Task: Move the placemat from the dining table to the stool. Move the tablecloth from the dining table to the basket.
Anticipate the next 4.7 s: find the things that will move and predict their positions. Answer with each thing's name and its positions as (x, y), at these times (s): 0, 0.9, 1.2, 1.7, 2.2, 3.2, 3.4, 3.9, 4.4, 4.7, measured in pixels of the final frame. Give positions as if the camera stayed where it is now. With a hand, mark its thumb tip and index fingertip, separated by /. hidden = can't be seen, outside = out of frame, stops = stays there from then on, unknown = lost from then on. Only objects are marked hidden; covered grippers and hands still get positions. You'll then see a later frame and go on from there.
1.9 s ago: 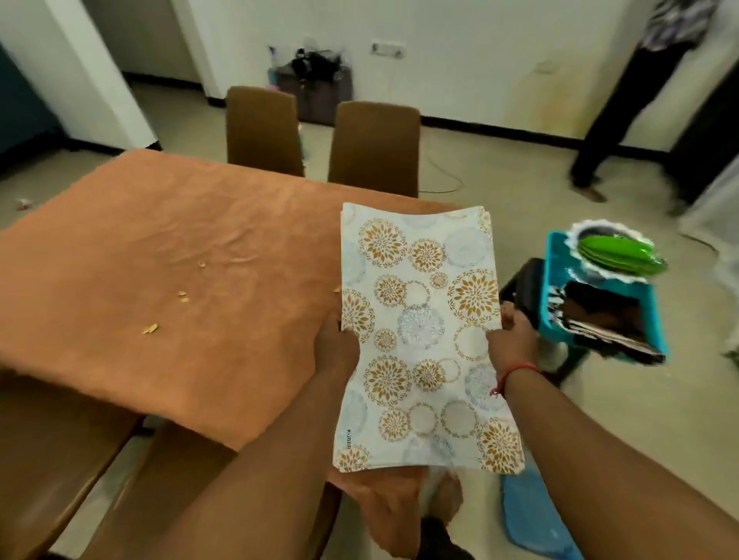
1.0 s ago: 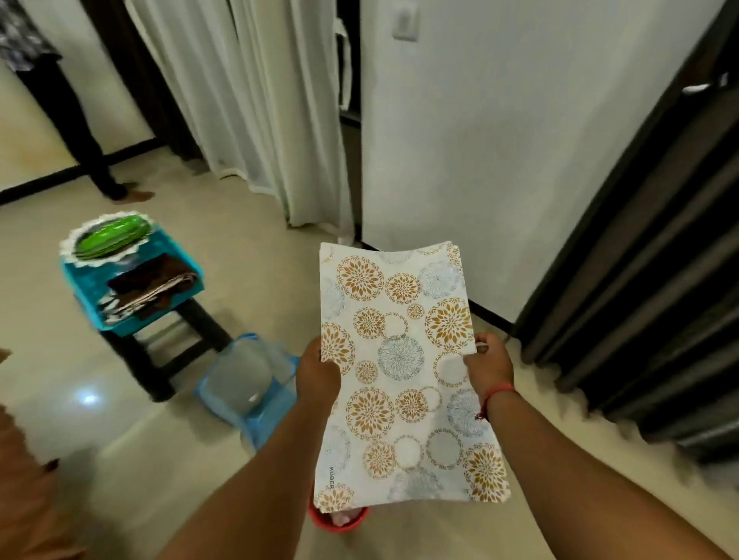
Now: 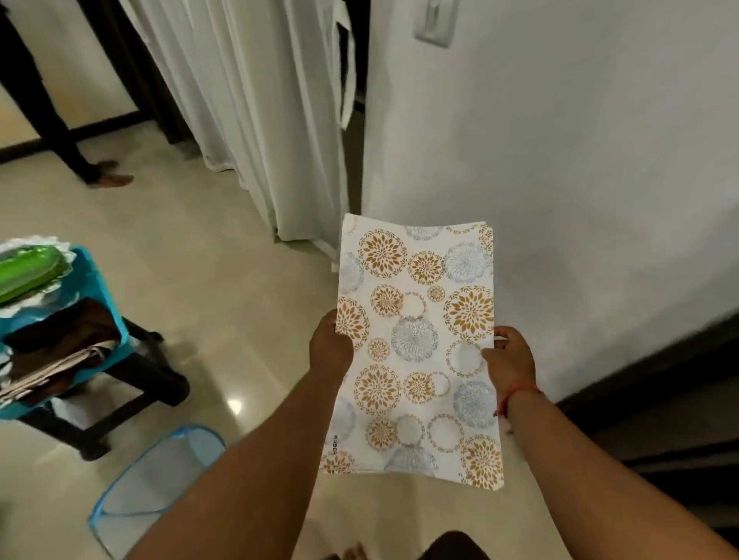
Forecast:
white floral-patterned placemat stack: (415, 346) (213, 237) (158, 227) (59, 248) (36, 295) (59, 311) (51, 307) (41, 343) stops
left hand: (344, 337)/(348, 314) (148, 217)/(144, 214) (81, 199)/(76, 195) outside outside outside outside outside outside outside
right hand: (487, 352)/(486, 333) (233, 174)/(223, 166) (162, 160)/(153, 155) (30, 163)/(15, 162) outside outside outside outside outside outside

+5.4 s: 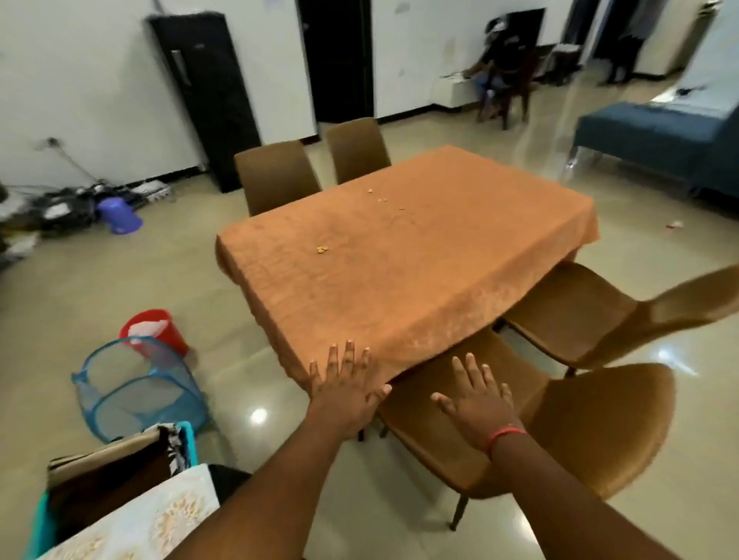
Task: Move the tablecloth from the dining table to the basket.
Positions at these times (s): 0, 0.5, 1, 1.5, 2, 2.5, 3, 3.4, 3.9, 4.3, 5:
left hand: (386, 381)/(366, 346) (330, 304)/(314, 290) (300, 285)/(288, 279) (295, 294)/(285, 287) (302, 272)/(299, 283) (356, 267)/(368, 274) (549, 316)/(544, 331) outside outside outside outside
right hand: (437, 389)/(456, 356) (364, 310)/(378, 291) (323, 271)/(329, 255) (321, 244)/(313, 248) (334, 271)/(331, 272) (356, 273)/(351, 273) (566, 332)/(564, 335) outside outside outside outside

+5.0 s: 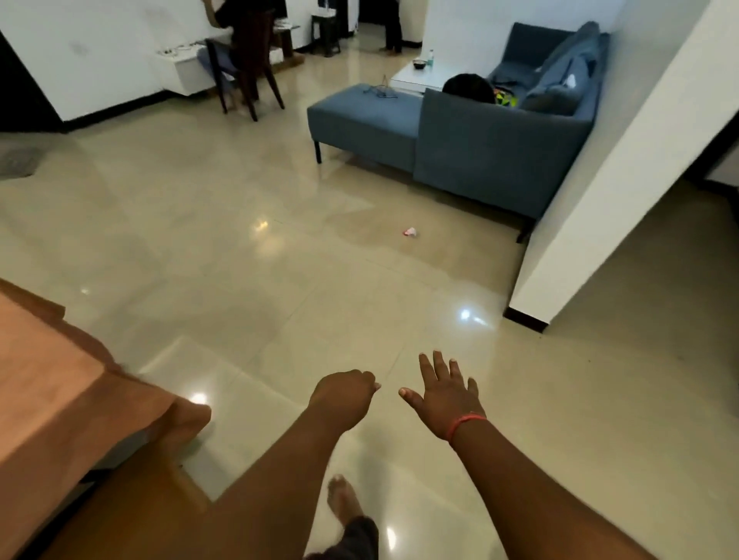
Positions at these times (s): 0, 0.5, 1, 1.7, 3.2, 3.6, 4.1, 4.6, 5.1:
left hand: (375, 381)/(365, 382) (311, 230)/(304, 240) (233, 180)/(229, 191) (67, 164)/(67, 175) outside outside outside outside outside
right hand: (403, 385)/(423, 352) (334, 232)/(349, 220) (249, 162)/(253, 156) (83, 132)/(87, 135) outside outside outside outside outside

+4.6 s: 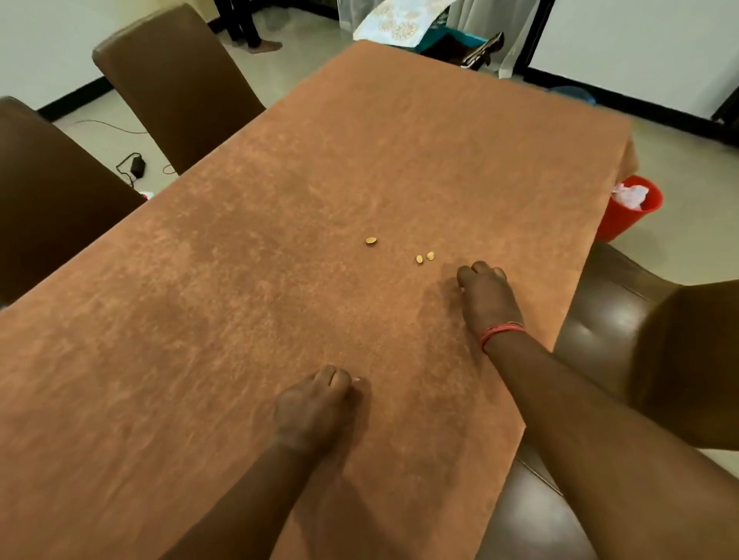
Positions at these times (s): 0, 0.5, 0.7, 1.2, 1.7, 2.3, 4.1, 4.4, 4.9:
handful of loose nut shells: (424, 257) (467, 259) (421, 260) (415, 259) (410, 258) hidden hidden hidden hidden
right hand: (476, 285)/(464, 279) (468, 243)/(463, 243) (427, 251)/(435, 252) (426, 231)/(424, 240) (411, 217)/(402, 239) (380, 242)/(371, 234) (329, 534)/(317, 527) (348, 316)/(331, 340) (388, 256)/(394, 253)

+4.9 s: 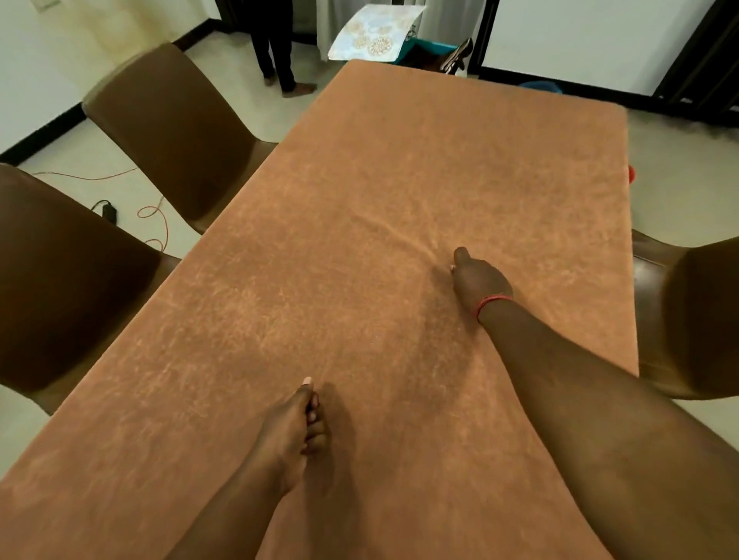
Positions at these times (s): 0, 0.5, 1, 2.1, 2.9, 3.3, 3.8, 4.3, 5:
handful of loose nut shells: hidden (617, 518) hidden outside outside outside hidden hidden hidden
left hand: (310, 382)/(315, 406) (537, 457)/(560, 490) unknown
right hand: (461, 268)/(465, 264) (623, 474)/(612, 490) unknown

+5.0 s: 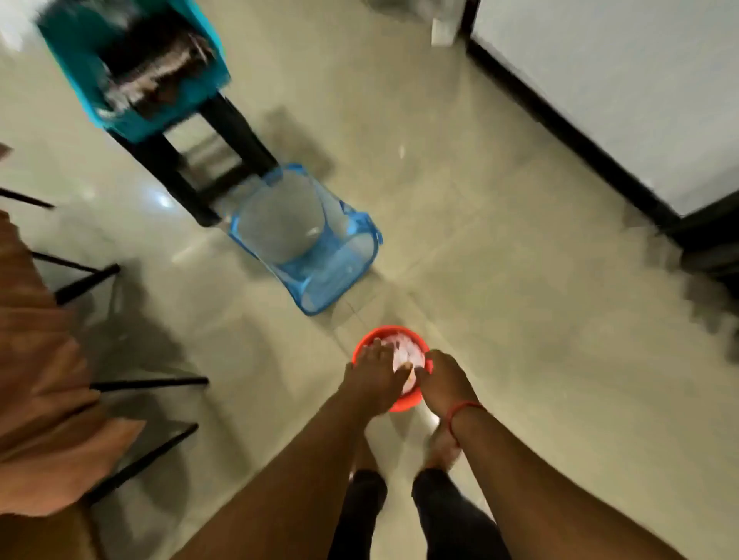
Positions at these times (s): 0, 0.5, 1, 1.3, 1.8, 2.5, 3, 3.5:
left hand: (410, 359)/(392, 344) (498, 88)/outside outside outside outside outside outside outside
right hand: (419, 370)/(423, 360) (544, 85)/outside outside outside outside outside outside outside

